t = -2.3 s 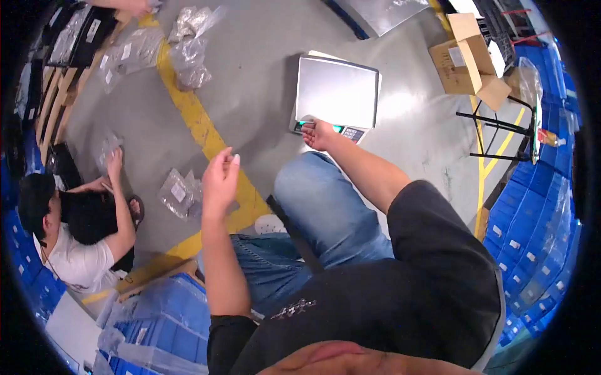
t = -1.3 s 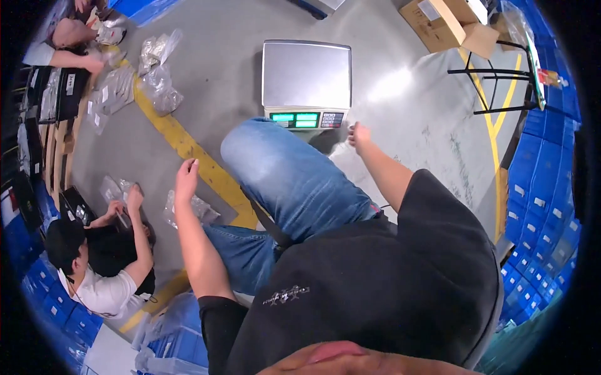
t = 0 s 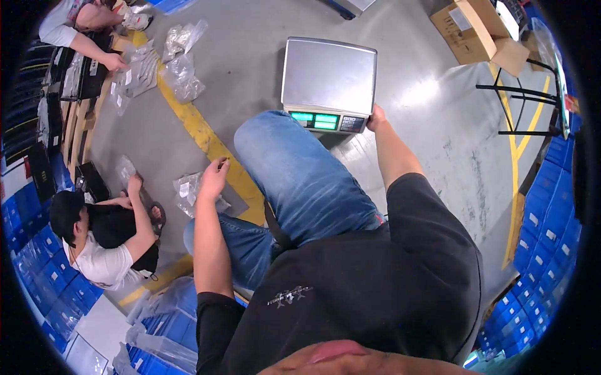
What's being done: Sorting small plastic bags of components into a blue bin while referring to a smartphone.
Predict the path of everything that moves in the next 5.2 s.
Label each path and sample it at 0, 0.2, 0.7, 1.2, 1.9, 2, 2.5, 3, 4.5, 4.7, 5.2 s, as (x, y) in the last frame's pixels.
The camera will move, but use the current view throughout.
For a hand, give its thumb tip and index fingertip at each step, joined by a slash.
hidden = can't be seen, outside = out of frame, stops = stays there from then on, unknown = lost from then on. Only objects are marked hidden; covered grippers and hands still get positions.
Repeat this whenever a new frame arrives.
left hand: (227, 163)/(224, 159) (229, 158)/(226, 154) (232, 144)/(228, 141) (249, 139)/(245, 130) (271, 139)/(269, 131) (271, 139)/(267, 130) (274, 142)/(271, 131) (276, 146)/(273, 137) unknown
right hand: (365, 100)/(360, 101) (368, 98)/(363, 100) (381, 102)/(377, 103) (189, 156)/(193, 148) (218, 162)/(220, 152) (218, 163)/(219, 152) (220, 162)/(220, 151) (218, 170)/(219, 158) (220, 171)/(220, 159) (219, 172)/(220, 160) (217, 175)/(218, 163)

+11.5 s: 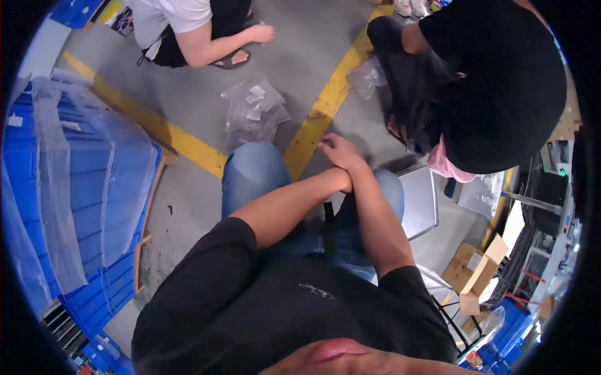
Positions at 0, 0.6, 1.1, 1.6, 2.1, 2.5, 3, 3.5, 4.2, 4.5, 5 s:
left hand: (361, 188)/(365, 180) (357, 191)/(362, 184) (357, 190)/(362, 183) (348, 183)/(353, 177) (343, 176)/(344, 172) (329, 158)/(329, 155) (328, 199)/(331, 191) (284, 271)/(285, 260) (164, 282)/(157, 277) (254, 343)/(237, 329) (304, 313)/(288, 308)
right hand: (320, 146)/(323, 139) (319, 145)/(323, 138) (318, 145)/(322, 138) (309, 145)/(314, 138) (321, 146)/(326, 139) (313, 145)/(317, 140) (312, 162)/(318, 155) (291, 234)/(298, 222) outside outside (504, 314)/(501, 308)

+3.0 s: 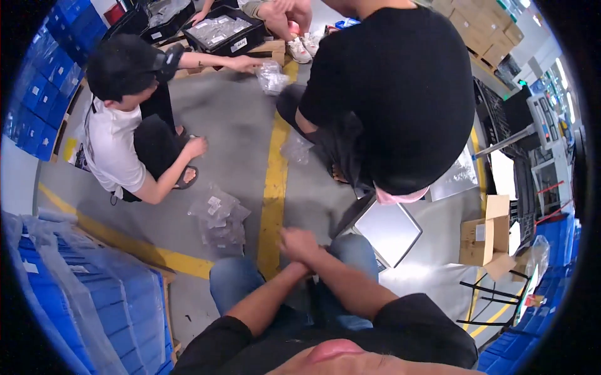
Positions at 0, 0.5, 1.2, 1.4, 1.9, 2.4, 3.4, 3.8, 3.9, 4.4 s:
left hand: (317, 259)/(316, 251) (296, 335)/(295, 326) (200, 371)/(194, 370) outside (317, 362)/(305, 362) (468, 248)/(449, 246) (459, 63)/(455, 70) (467, 95)/(467, 101) (465, 81)/(464, 86) (467, 40)/(464, 43)
right hand: (278, 244)/(281, 235) (281, 308)/(284, 296) outside (471, 362)/(468, 361) (530, 259)/(524, 256) (540, 202)/(533, 213) (521, 82)/(522, 86) (492, 41)/(491, 43) (482, 34)/(482, 37) (409, 11)/(407, 14)

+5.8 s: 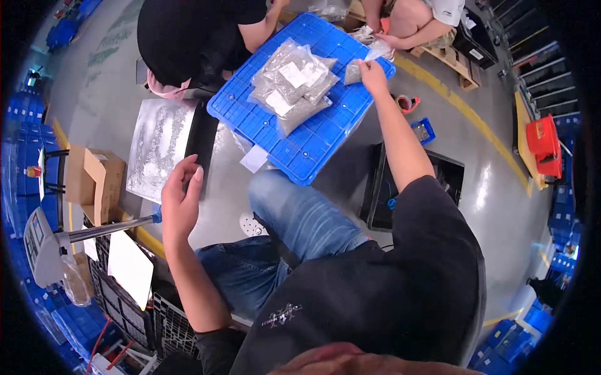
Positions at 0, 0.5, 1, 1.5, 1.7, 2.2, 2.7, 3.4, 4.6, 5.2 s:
clear labeled zip bag of small metal parts: (294, 74) (298, 74) (292, 55) (296, 50) (309, 42) (290, 60) (236, 114) (215, 115) stops
clear bag of metal parts with white label: hidden hidden (304, 70) (304, 70) (304, 70) (304, 70) (304, 70) (307, 62) (320, 66) (315, 67)
left hand: (199, 172)/(196, 158) (214, 167)/(208, 157) (211, 175)/(203, 163) (214, 173)/(206, 161) (214, 173)/(207, 161) (230, 142)/(222, 125) (246, 125)/(252, 112) (191, 124)/(227, 104) (193, 129)/(216, 112) (192, 127)/(218, 110)
right hand: (361, 60)/(368, 64) (317, 73)/(324, 71) (301, 32)/(302, 33) (311, 23)/(308, 23) (320, 8)/(317, 9) (287, 29)/(285, 36) (266, 42)/(272, 40) (309, 55)/(320, 48) (326, 53)/(319, 58) (333, 59)/(316, 56)

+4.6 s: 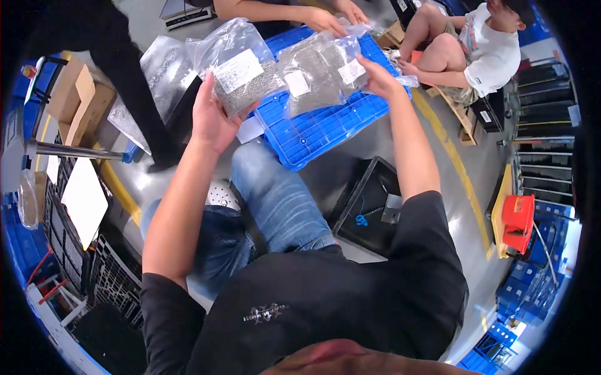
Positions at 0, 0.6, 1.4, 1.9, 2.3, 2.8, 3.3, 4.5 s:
clear bag of metal parts with white label: (346, 67) (343, 65) (327, 67) (338, 62) (338, 62) (338, 62) (331, 64) (329, 67)
right hand: (357, 57)/(347, 59) (364, 65)/(348, 56) (341, 66)/(333, 66) (380, 116)/(319, 94) (319, 146)/(167, 184) (298, 162)/(163, 187) (351, 63)/(352, 59) (343, 65)/(341, 72)

